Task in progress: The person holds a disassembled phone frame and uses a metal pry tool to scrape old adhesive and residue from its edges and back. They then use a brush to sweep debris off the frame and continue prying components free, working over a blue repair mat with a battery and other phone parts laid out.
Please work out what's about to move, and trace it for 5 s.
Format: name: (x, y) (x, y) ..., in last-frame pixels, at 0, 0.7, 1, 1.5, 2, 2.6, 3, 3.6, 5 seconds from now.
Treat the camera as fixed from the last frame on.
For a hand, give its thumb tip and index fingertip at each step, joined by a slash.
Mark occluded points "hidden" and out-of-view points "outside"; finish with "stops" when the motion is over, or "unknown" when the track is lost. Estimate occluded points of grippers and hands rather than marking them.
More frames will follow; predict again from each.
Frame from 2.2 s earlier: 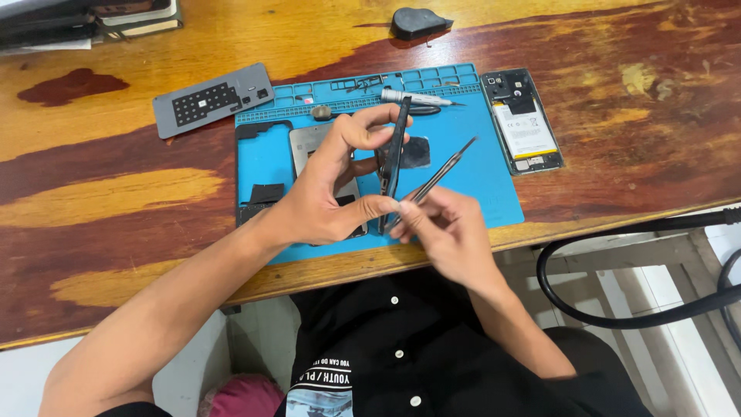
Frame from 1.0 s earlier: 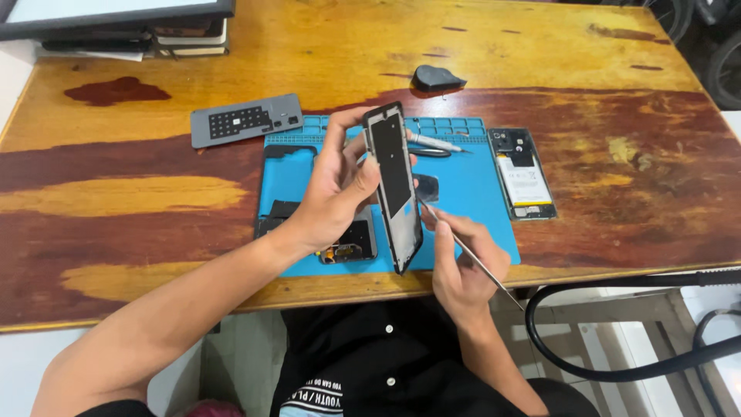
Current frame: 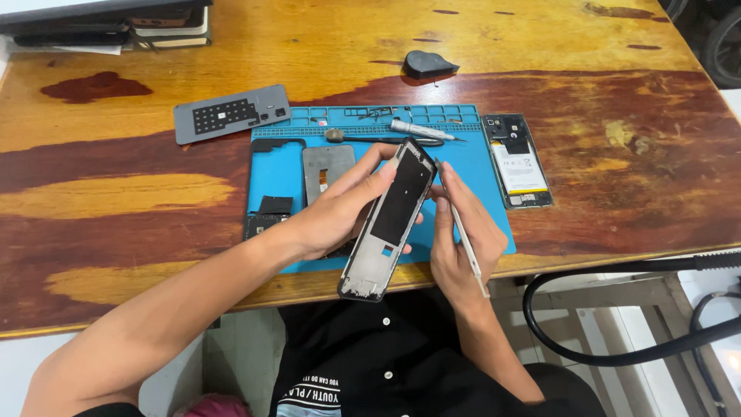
black and silver phone frame: (389, 220) (388, 218) (388, 219) (403, 218) (404, 216) (406, 218) (406, 218) (404, 216) (403, 222)
metal pry tool: (464, 237) (466, 234) (465, 236) (466, 246) (461, 260) (466, 264) (465, 261) (459, 260) (477, 247)
left hand: (389, 165)/(414, 160) (385, 161)/(412, 154) (386, 165)/(413, 154) (405, 211)/(420, 163) (410, 212)/(424, 161) (412, 217)/(424, 165) (411, 217)/(424, 167) (410, 212)/(422, 166) (409, 222)/(422, 169)
right hand: (443, 196)/(447, 167) (446, 199)/(448, 169) (441, 200)/(445, 173) (442, 187)/(442, 168) (437, 203)/(434, 185) (442, 206)/(443, 189) (443, 205)/(443, 186) (435, 208)/(434, 192) (446, 211)/(441, 192)

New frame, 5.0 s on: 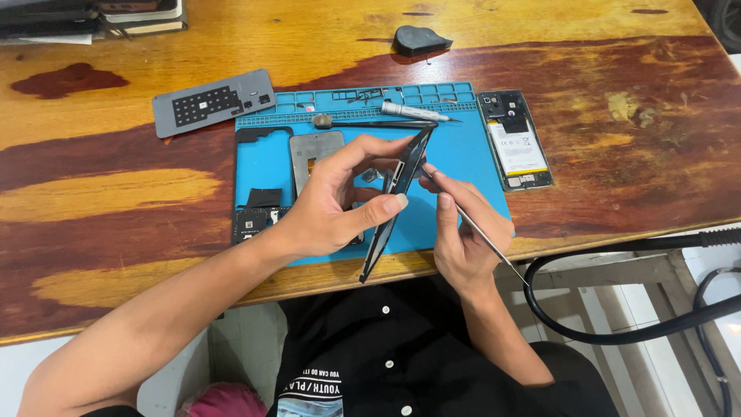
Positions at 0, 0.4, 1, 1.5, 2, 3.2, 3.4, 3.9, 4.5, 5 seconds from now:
black and silver phone frame: (395, 203) (393, 202) (394, 202) (391, 198) (389, 197) (390, 197) (389, 196) (386, 193) (381, 171) (379, 169)
metal pry tool: (474, 226) (475, 228) (478, 227) (460, 238) (444, 246) (447, 244) (443, 243) (436, 247) stops
left hand: (402, 202)/(413, 146) (400, 201)/(411, 145) (401, 203)/(410, 146) (398, 191)/(407, 140) (395, 185)/(403, 136) (399, 194)/(405, 130) (398, 188)/(401, 127) (396, 185)/(390, 122) (388, 163)/(368, 102) (383, 150)/(366, 95)
right hand: (440, 190)/(434, 170) (442, 192)/(435, 172) (446, 193)/(439, 172) (423, 193)/(422, 175) (412, 208)/(410, 193) (418, 212)/(417, 193) (414, 211)/(414, 191) (413, 217)/(408, 210) (409, 220)/(408, 217) (405, 222)/(404, 216)

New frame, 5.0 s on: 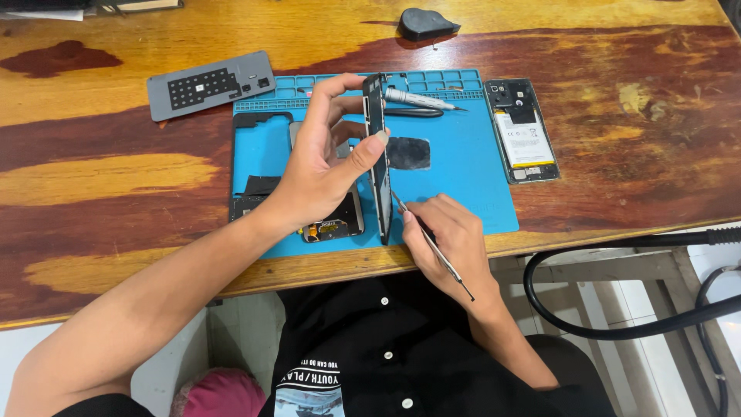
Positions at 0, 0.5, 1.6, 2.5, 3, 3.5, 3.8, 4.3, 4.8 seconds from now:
black and silver phone frame: (379, 160) (383, 161) (382, 161) (390, 167) (383, 168) (386, 187) (386, 186) (379, 187) (359, 147)
metal pry tool: (432, 243) (435, 231) (433, 238) (445, 236) (466, 211) (439, 202) (440, 199) (429, 210) (415, 245)
left hand: (384, 140)/(367, 81) (386, 152)/(377, 87) (386, 146)/(381, 107) (395, 177)/(393, 115) (368, 130)/(399, 104) (375, 144)/(410, 134) (377, 143)/(409, 135) (363, 136)/(403, 133) (328, 90)/(379, 87)
right hand: (405, 215)/(404, 209) (405, 199)/(407, 195) (403, 207)/(410, 215) (417, 217)/(422, 227) (442, 174)/(431, 185) (425, 156)/(418, 162) (427, 156)/(420, 161) (397, 173)/(396, 172) (374, 230)/(370, 222)

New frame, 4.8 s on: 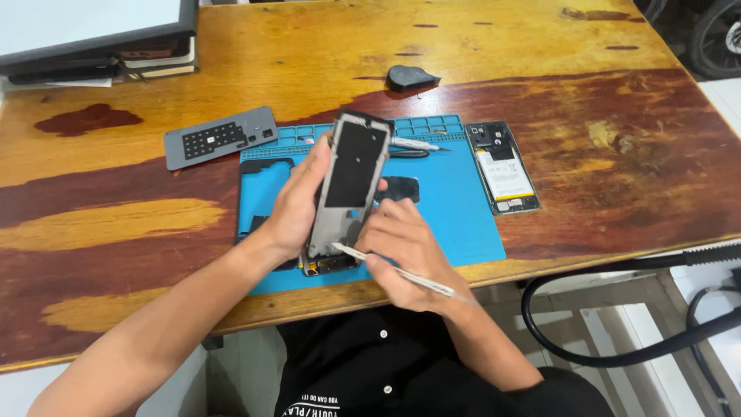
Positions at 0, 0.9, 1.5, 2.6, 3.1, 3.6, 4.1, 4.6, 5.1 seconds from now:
black and silver phone frame: (348, 188) (296, 123) (289, 92) (338, 125) (328, 119) (324, 122) (322, 119) (317, 113) (318, 110)
metal pry tool: (399, 272) (435, 130) hidden hidden (442, 90) hidden hidden hidden hidden
black cleaning brush: (393, 153) (393, 153) (385, 147) (402, 89) (418, 94) (417, 101) (411, 112) (413, 101) (407, 103)
left hand: (320, 142)/(364, 137) (252, 75)/(312, 78) (241, 35)/(304, 37) (304, 82)/(359, 93) (290, 80)/(351, 82) (285, 82)/(346, 82) (277, 79)/(343, 80) (276, 71)/(344, 78) (274, 64)/(338, 70)
right hand: (362, 260)/(360, 253) (416, 130)/(418, 117) (378, 158)/(377, 144) (413, 91)/(412, 102) (423, 92)/(421, 104) (416, 101)/(411, 114) (412, 110)/(412, 120) (418, 100)/(413, 108) (408, 108)/(409, 115)

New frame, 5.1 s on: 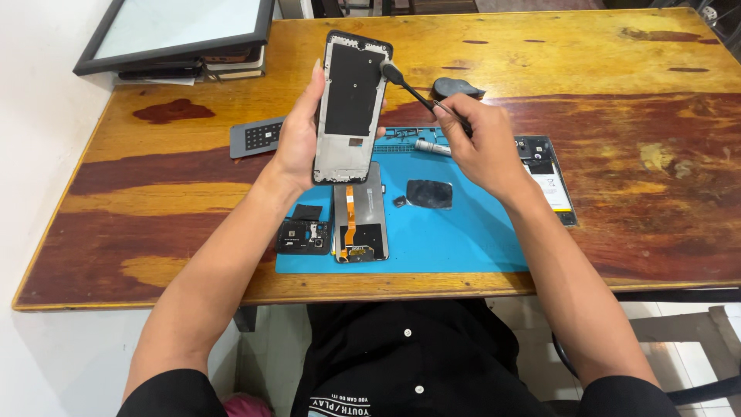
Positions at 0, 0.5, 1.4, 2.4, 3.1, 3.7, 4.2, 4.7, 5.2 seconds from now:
black and silver phone frame: (351, 108) (314, 86) (325, 102) (371, 137) (358, 124) (336, 107) (300, 84) (300, 89) (307, 89)
black cleaning brush: (426, 103) (397, 141) (369, 176) (410, 112) (421, 96) (402, 111) (390, 141) (374, 171) (382, 163)
left hand: (316, 65)/(372, 73) (265, 39)/(333, 20) (280, 63)/(335, 51) (326, 95)/(395, 103) (326, 89)/(378, 82) (296, 69)/(352, 49) (249, 42)/(311, 12) (249, 49)/(307, 20) (257, 55)/(316, 25)
right hand: (436, 112)/(438, 119) (408, 148)/(408, 150) (378, 179)/(380, 184) (416, 113)/(420, 131) (430, 104)/(433, 127) (413, 122)/(416, 134) (396, 146)/(406, 158) (379, 176)/(387, 186) (389, 166)/(401, 177)

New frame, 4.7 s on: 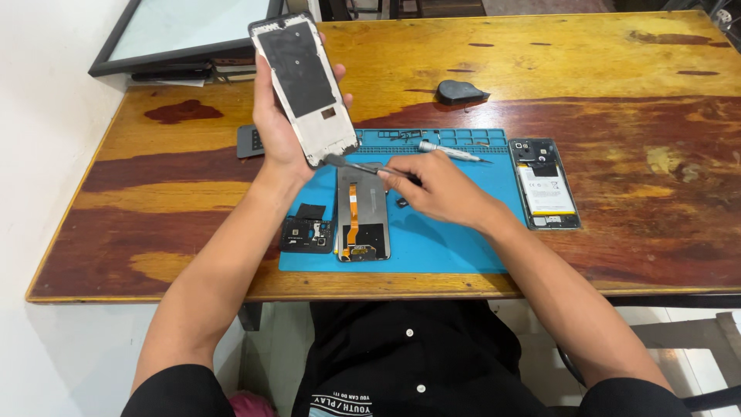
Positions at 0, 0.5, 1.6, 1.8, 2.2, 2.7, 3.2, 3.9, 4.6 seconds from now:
black and silver phone frame: (304, 90) (310, 90) (294, 84) (300, 86) (349, 116) (377, 132) (386, 141) (367, 123) (349, 114)
metal pry tool: hidden hidden (413, 144) (405, 154) (395, 173) (418, 136) (440, 116) (446, 100) (425, 126)
black cleaning brush: (376, 171) (384, 163) (403, 149) (394, 159) (383, 177) (403, 134) (426, 111) (439, 102) (415, 124)
left hand: (254, 51)/(312, 23) (262, 56)/(320, 28) (241, 52)/(300, 25) (247, 54)/(306, 28) (308, 78)/(366, 62) (324, 87)/(401, 101) (356, 101)/(413, 117) (323, 85)/(388, 85) (308, 78)/(362, 76)
right hand: (381, 177)/(389, 187) (391, 167)/(403, 178) (408, 154)/(424, 160) (400, 166)/(416, 173) (385, 181)/(408, 184) (403, 140)/(432, 152) (425, 114)/(445, 133) (438, 105)/(457, 127) (414, 133)/(441, 151)

